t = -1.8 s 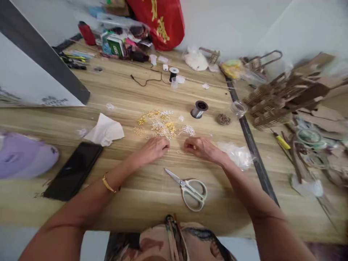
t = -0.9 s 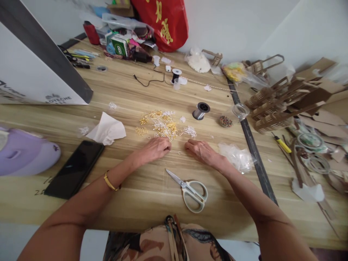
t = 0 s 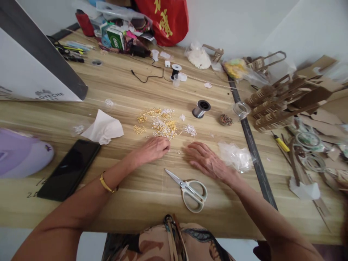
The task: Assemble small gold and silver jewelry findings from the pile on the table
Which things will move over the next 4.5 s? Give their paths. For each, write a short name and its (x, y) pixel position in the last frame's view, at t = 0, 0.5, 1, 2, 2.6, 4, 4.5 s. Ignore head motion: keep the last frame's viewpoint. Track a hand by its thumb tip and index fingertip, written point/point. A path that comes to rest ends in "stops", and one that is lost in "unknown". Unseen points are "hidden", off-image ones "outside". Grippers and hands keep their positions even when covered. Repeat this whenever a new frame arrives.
thin clear beading thread: (173, 149) (172, 149) (172, 148) (172, 149) (178, 147) (174, 142) (158, 122)
left hand: (167, 149)/(166, 152) (165, 149)/(164, 152) (165, 149)/(164, 151) (166, 146)/(167, 149) (179, 148)/(172, 142) (174, 143)/(172, 144) (153, 117)/(155, 121)
right hand: (191, 163)/(184, 150) (185, 165)/(181, 147) (179, 150)/(176, 150) (180, 155)/(178, 155) (182, 150)/(179, 146) (178, 146)/(176, 148) (168, 123)/(167, 125)

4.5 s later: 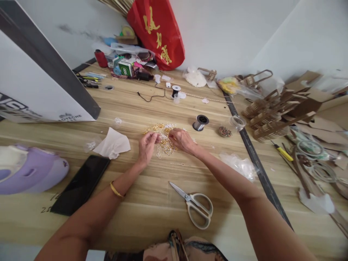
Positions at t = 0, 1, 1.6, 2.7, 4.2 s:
thin clear beading thread: (163, 137) (165, 138) (182, 164) (179, 159) (183, 147)
left hand: (159, 133)/(160, 136) (166, 138)/(166, 140) (181, 166)/(182, 167) (177, 160)/(177, 162) (181, 157)/(182, 147)
right hand: (171, 137)/(170, 139) (191, 173)/(194, 176) (193, 174)/(196, 178) (201, 146)/(199, 146) (190, 151)/(189, 153)

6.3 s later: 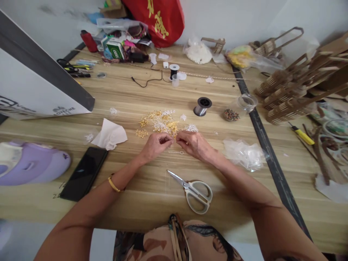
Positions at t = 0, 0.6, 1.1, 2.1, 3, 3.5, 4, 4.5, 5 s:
small silver ring clasp: (182, 152) (182, 152) (182, 152) hidden hidden (172, 143) (170, 144) (170, 145) (171, 141)
thin clear beading thread: (175, 141) (175, 140) (172, 142) (173, 151) (173, 148) (172, 146) (170, 145) (170, 145) (170, 141)
left hand: (174, 142)/(174, 144) (175, 142)/(175, 144) (171, 144)/(171, 146) (169, 152)/(170, 154) (169, 150)/(171, 150) (170, 149)/(172, 148) (169, 146)/(169, 145) (170, 146)/(169, 146) (170, 142)/(169, 142)
right hand: (179, 142)/(178, 144) (179, 141)/(178, 144) (177, 144)/(176, 146) (176, 142)/(175, 144) (175, 143)/(174, 144) (174, 144)/(174, 144) (174, 146)/(171, 146) stops

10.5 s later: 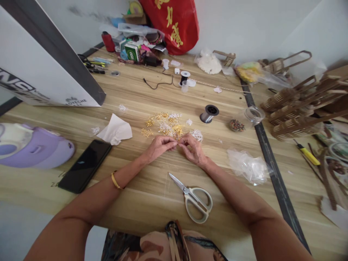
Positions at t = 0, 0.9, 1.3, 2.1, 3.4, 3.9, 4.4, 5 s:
right hand: (180, 146)/(180, 145) (181, 144)/(179, 137) (181, 143)/(178, 143) (181, 144)/(180, 145) stops

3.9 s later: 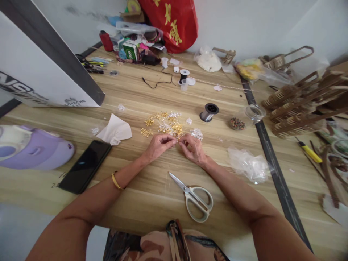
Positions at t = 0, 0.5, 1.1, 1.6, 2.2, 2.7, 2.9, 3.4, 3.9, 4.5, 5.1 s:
small silver ring clasp: (178, 141) (178, 143) (176, 145) (175, 147) (176, 144) (178, 147) (179, 148) (181, 150) hidden hidden hidden
thin clear beading thread: (177, 141) (177, 143) (176, 144) (176, 143) (176, 142) (177, 143) (177, 143) (181, 145) (186, 149) (189, 144) (183, 147)
right hand: (180, 144)/(179, 144) (179, 145)/(179, 144) (179, 146)/(178, 146) (178, 146)/(178, 147) (178, 149)/(177, 144) (178, 149)/(179, 149) (178, 149)/(178, 149) (184, 145)/(185, 145) (189, 149)/(188, 149) (194, 143)/(191, 145) (188, 144)/(187, 146)

